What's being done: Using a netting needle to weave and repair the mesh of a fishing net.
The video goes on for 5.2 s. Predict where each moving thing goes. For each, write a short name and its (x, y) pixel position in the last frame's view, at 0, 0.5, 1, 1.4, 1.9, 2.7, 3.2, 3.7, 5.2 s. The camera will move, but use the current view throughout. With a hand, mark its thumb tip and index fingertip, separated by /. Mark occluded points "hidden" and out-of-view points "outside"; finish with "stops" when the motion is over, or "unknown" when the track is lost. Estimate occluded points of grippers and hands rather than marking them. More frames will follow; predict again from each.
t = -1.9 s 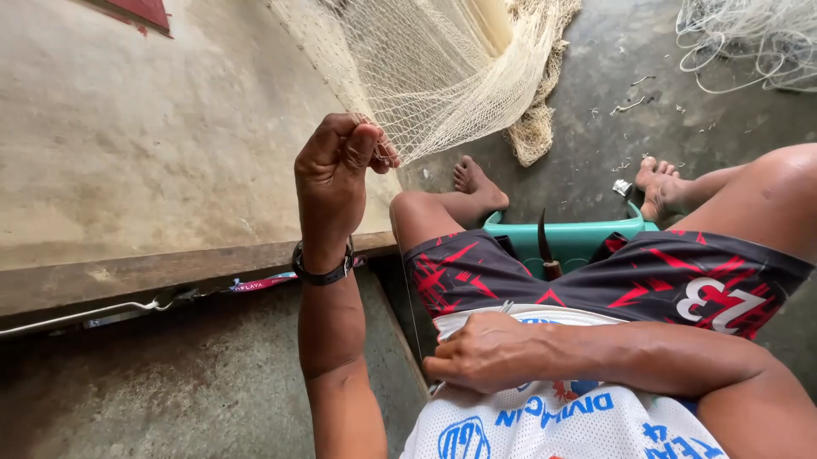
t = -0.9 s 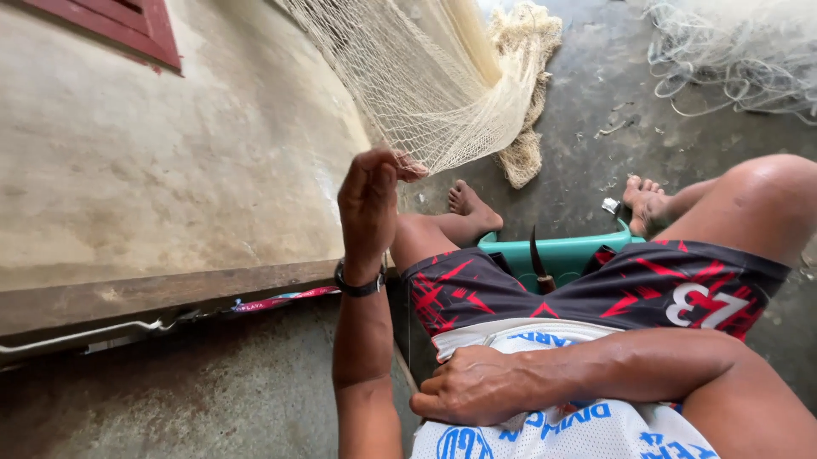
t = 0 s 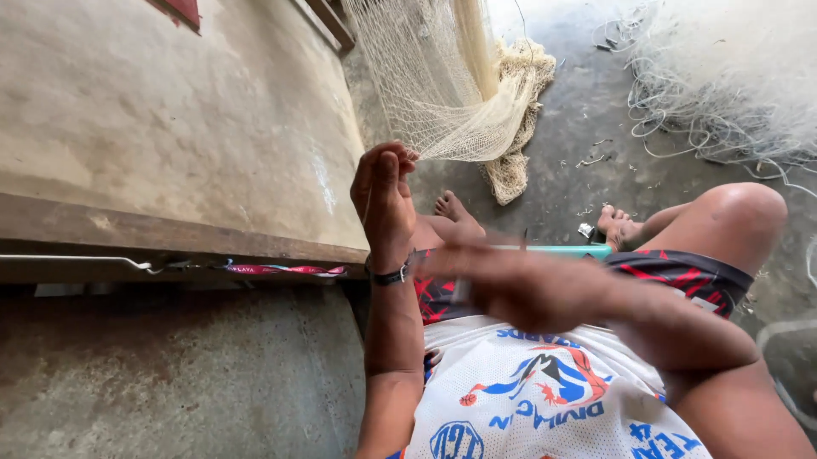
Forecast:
cream mesh fishing net: (453, 89) (455, 77) (451, 83) (458, 89) (482, 82) (476, 76) (471, 71) stops
slim grey netting needle: hidden (449, 138) (430, 145) (462, 175) (484, 141) (477, 138) (473, 137) (466, 139) (472, 130)
left hand: (388, 155)/(396, 147) (409, 154)/(406, 148) (408, 152)/(413, 146) (450, 138)/(452, 135) (443, 133)/(450, 136) (432, 138)/(442, 140) (429, 138)/(437, 137) stops
right hand: (486, 279)/(411, 270) (457, 146)/(453, 131) (442, 152)/(430, 141) (457, 171)/(449, 160) (501, 139)/(488, 133) (492, 206)/(497, 206) (486, 140)/(483, 132) (477, 142)/(471, 135) (489, 132)/(478, 126)

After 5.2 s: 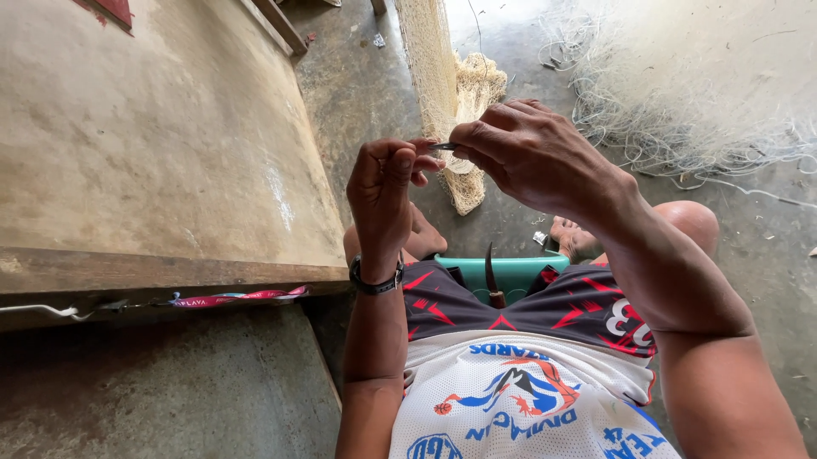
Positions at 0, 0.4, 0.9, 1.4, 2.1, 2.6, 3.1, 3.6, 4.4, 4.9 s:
slim grey netting needle: (448, 147) (446, 144) (432, 150) (439, 149) (440, 147) (435, 156) (438, 153) (438, 155) (618, 228) (579, 245)
right hand: (465, 148)/(454, 142) (467, 147)/(456, 138) (444, 155)/(431, 145) (453, 152)/(448, 149) (453, 147)/(447, 147) (446, 155)/(438, 153) (449, 150)/(444, 149) (446, 150)/(441, 150) (639, 242)/(623, 228) (597, 241)/(572, 238)

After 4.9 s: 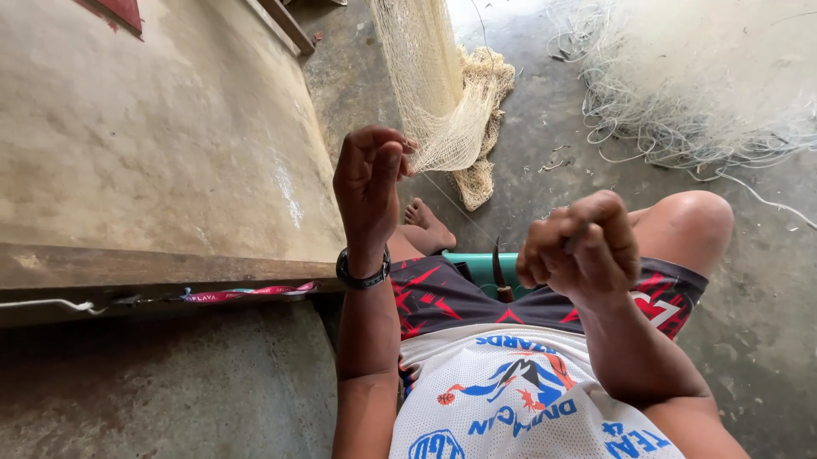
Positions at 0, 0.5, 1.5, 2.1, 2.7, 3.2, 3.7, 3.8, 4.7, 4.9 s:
cream mesh fishing net: (444, 92) (437, 89) (422, 83) (417, 85) (410, 88) (410, 87) (407, 94) (409, 85) (417, 61) (408, 58)
slim grey netting needle: (577, 236) (474, 204) hidden (406, 161) (399, 162) (394, 161) (393, 156) (386, 144) (371, 123) (381, 117)
left hand: (392, 144)/(398, 139) (393, 131)/(395, 130) (383, 171)/(381, 168) (371, 173)/(368, 171) (367, 174)/(365, 172) (368, 174)/(365, 171) (363, 163)/(362, 163) (353, 148)/(351, 149) (332, 130)/(329, 134) (343, 129)/(332, 134)
right hand: (596, 232)/(571, 229) (475, 224)/(469, 197) (448, 206)/(424, 184) (424, 164)/(414, 160) (418, 162)/(408, 159) (415, 163)/(405, 159) (413, 155)/(402, 153) (406, 144)/(396, 143) (383, 126)/(374, 118) (383, 127)/(377, 107)

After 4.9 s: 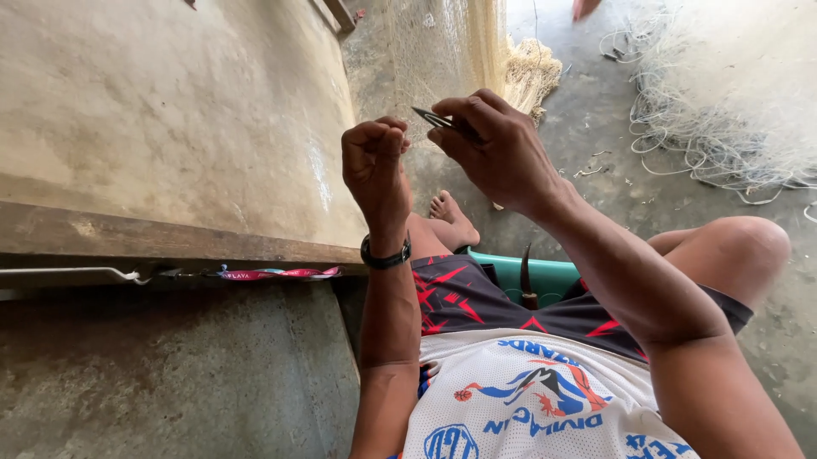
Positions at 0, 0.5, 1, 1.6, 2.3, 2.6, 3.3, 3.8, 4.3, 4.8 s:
cream mesh fishing net: (472, 59) (470, 82) (471, 71) (475, 85) (477, 75) (477, 70) (504, 61) (483, 57) (477, 60) (469, 69)
slim grey netting needle: (438, 120) (461, 205) (481, 132) (538, 157) (515, 173) (508, 174) (495, 176) (461, 152) (440, 146) (436, 147)
left hand: (395, 127)/(383, 131) (422, 149)/(417, 145) (429, 155)/(423, 147) (487, 162)/(477, 142) (463, 157)/(458, 147) (454, 156)/(454, 145) (461, 148)/(455, 138) (433, 147)/(427, 143) (419, 155)/(412, 150) (416, 157)/(410, 155)
right hand: (439, 130)/(435, 109) (433, 219)/(427, 219) (455, 135)/(453, 127) (509, 145)/(507, 146) (489, 157)/(489, 157) (476, 156)/(478, 156) (471, 166)/(473, 159) (473, 156)/(457, 129) (458, 149)/(447, 141) (456, 152)/(447, 147)

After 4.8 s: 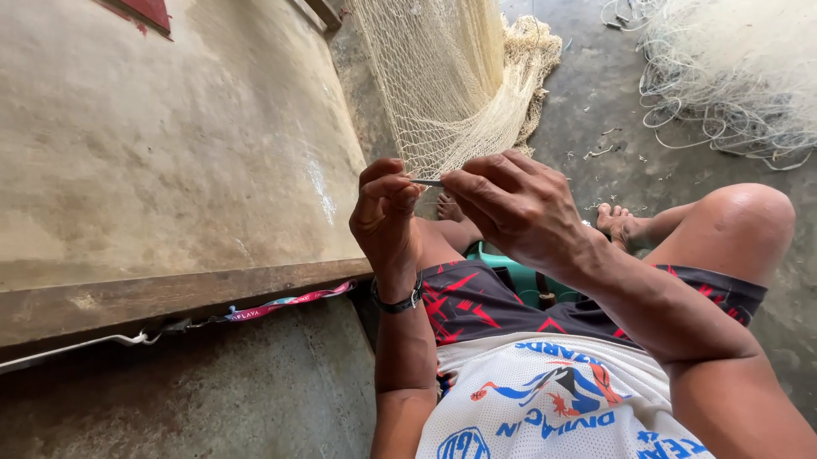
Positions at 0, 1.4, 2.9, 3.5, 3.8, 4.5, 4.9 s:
cream mesh fishing net: (460, 87) (475, 96) (503, 105) (481, 110) (486, 115) (496, 127) (498, 127)
slim grey netting needle: (431, 182) (556, 146) (566, 274) (593, 329) hidden hidden hidden
left hand: (413, 185)/(407, 183) (438, 179)/(436, 173) (439, 179)/(436, 176) (415, 181)/(412, 177) (422, 189)/(422, 184) (427, 203)/(438, 189) (446, 201)/(451, 180)
right hand: (454, 185)/(444, 182) (468, 235)/(466, 228) (564, 282)/(547, 267) (519, 371)/(521, 370) (491, 349)/(493, 345) (468, 423)/(473, 416) (453, 451)/(450, 441)

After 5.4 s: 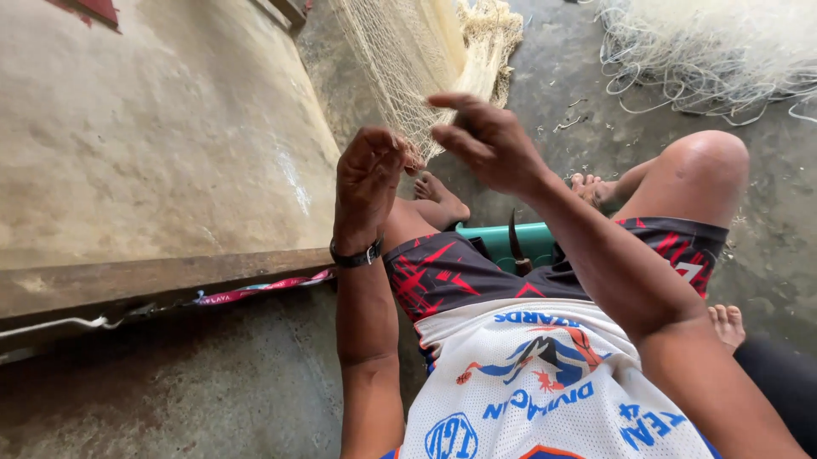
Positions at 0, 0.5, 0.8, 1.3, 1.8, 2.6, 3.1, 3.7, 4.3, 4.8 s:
cream mesh fishing net: (440, 64) (408, 88) (405, 98) (412, 91) (410, 90) (417, 95) (420, 82) (412, 84) (412, 85) (422, 73)
slim grey netting needle: hidden (476, 128) (501, 120) (554, 124) (553, 125) (550, 122) (538, 120) (459, 178) (443, 189) (423, 185)
left hand: (400, 152)/(395, 148) (352, 154)/(347, 150) (366, 158)/(363, 153) (384, 146)/(386, 141) (383, 150)/(382, 148) (404, 159)/(408, 156) (395, 160)/(400, 153) (391, 172)/(394, 166) (399, 179)/(394, 178) (411, 184)/(399, 175)
right hand: (437, 127)/(430, 102) (444, 132)/(446, 135) (468, 125)/(469, 128) (523, 129)/(524, 133) (522, 128)/(520, 133) (519, 125)/(517, 130) (504, 128)/(505, 124) (467, 191)/(458, 172) (451, 196)/(446, 184) (436, 188)/(443, 188)

